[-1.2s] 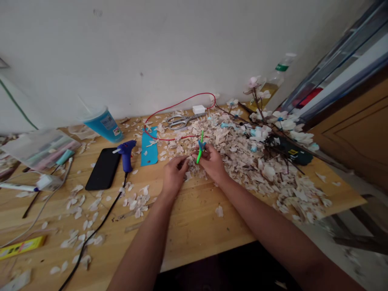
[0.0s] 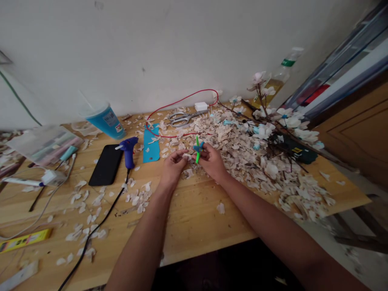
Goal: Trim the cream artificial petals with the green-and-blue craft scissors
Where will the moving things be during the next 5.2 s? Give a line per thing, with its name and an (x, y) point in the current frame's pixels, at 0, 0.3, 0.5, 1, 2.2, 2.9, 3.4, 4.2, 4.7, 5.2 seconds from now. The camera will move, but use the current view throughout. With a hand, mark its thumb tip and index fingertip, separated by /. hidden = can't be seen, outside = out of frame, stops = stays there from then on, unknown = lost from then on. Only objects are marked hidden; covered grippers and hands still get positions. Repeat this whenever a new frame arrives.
green-and-blue craft scissors: (198, 149) (196, 152) (196, 152) (193, 150) (198, 147) (192, 153) stops
cream artificial petal: (186, 156) (184, 155) (184, 155) (181, 155) (183, 155) (179, 156) (177, 154) stops
left hand: (189, 157)/(188, 151) (187, 156)/(187, 154) (187, 156)/(187, 156) (183, 154)/(181, 155) (186, 153)/(183, 153) (184, 152)/(182, 154) (183, 152)/(180, 149) (184, 155)/(174, 151) (185, 155)/(177, 146) (181, 152)/(179, 152)
right hand: (192, 158)/(197, 150) (192, 159)/(195, 151) (191, 159)/(196, 153) (195, 161)/(195, 150) (197, 158)/(200, 152) (198, 161)/(196, 153) (201, 160)/(197, 150) (198, 165)/(198, 161) stops

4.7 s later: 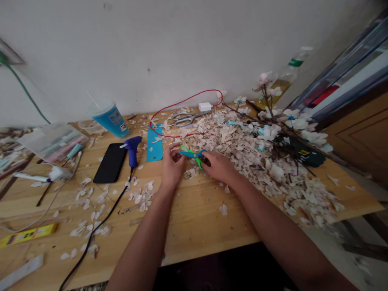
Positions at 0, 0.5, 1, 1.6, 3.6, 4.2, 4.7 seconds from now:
green-and-blue craft scissors: (195, 155) (195, 155) (194, 155) (200, 149) (195, 155) (205, 149) hidden
left hand: (188, 155)/(180, 146) (185, 152)/(182, 151) (186, 152)/(185, 152) (183, 151)/(181, 152) (186, 153)/(189, 158) (180, 150)/(181, 152) (188, 153)/(188, 155)
right hand: (202, 164)/(202, 162) (202, 163)/(200, 162) (201, 164)/(200, 162) (205, 157)/(202, 156) (204, 162)/(201, 158) (210, 153)/(205, 152) unknown

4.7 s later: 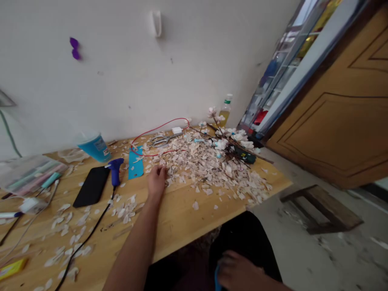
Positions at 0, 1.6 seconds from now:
cream artificial petal: (163, 168) (160, 199)
left hand: (165, 166)/(166, 169) (161, 199)/(161, 193)

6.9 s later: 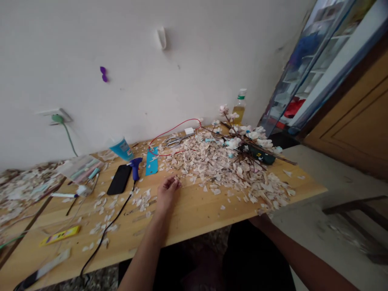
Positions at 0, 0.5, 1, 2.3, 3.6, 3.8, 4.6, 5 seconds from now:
green-and-blue craft scissors: hidden (203, 219) (187, 188) (188, 192) (189, 183) stops
cream artificial petal: (176, 179) (173, 181) (168, 186) (164, 187) (164, 178) (170, 181) stops
left hand: (178, 182)/(177, 179) (173, 184)/(173, 179) (167, 185)/(166, 183) (165, 185)/(168, 186) (165, 179)/(166, 178) (171, 183)/(170, 179) stops
right hand: (243, 201)/(241, 201) (211, 225)/(204, 221) (192, 197)/(193, 187) (196, 198)/(187, 187) (197, 186)/(192, 177) (195, 187)/(191, 179) stops

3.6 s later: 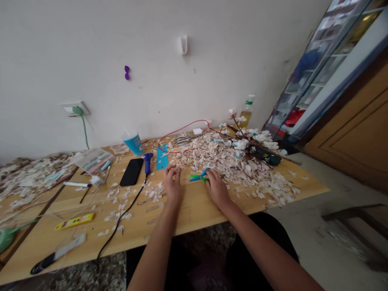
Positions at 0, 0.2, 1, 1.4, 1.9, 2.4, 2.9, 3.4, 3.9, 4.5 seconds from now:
cream artificial petal: (179, 169) (183, 173) (183, 175) (183, 174) (183, 176) (185, 174) stops
left hand: (180, 169)/(181, 169) (184, 175)/(183, 171) (184, 178)/(184, 175) (183, 176)/(185, 173) (183, 176)/(185, 176) (185, 175)/(186, 173) (181, 176)/(188, 174) (183, 174)/(186, 171) (183, 173)/(180, 172) (181, 172)/(180, 170)
right hand: (208, 179)/(203, 171) (206, 180)/(202, 172) (205, 181)/(201, 175) (206, 180)/(201, 175) (205, 182)/(201, 177) (206, 180)/(204, 174) (202, 184)/(200, 176) (204, 182)/(201, 177) stops

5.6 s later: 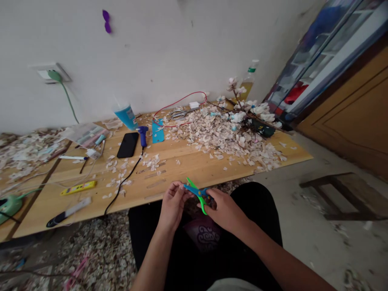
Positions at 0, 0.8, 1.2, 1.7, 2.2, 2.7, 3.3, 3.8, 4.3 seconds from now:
green-and-blue craft scissors: (199, 193) (204, 194) (209, 196) (205, 200) (212, 202) (215, 201) (220, 201) (221, 207) (222, 208)
cream artificial petal: (183, 186) (188, 189) (188, 189) (186, 186) (185, 190) (194, 195) (196, 197) (198, 199) (201, 202)
left hand: (184, 185)/(183, 187) (191, 188)/(186, 183) (187, 187)/(182, 185) (187, 186)/(181, 187) (188, 192)/(181, 184) (196, 197)/(192, 190) (200, 201)/(196, 195) (201, 202)/(199, 197) (202, 206)/(203, 198)
right hand: (202, 205)/(203, 200) (209, 202)/(208, 202) (213, 207)/(214, 201) (212, 209)/(212, 210) (222, 209)/(216, 197) (228, 205)/(222, 197) (233, 207)/(229, 201) (237, 211)/(234, 207) (239, 214)/(236, 207)

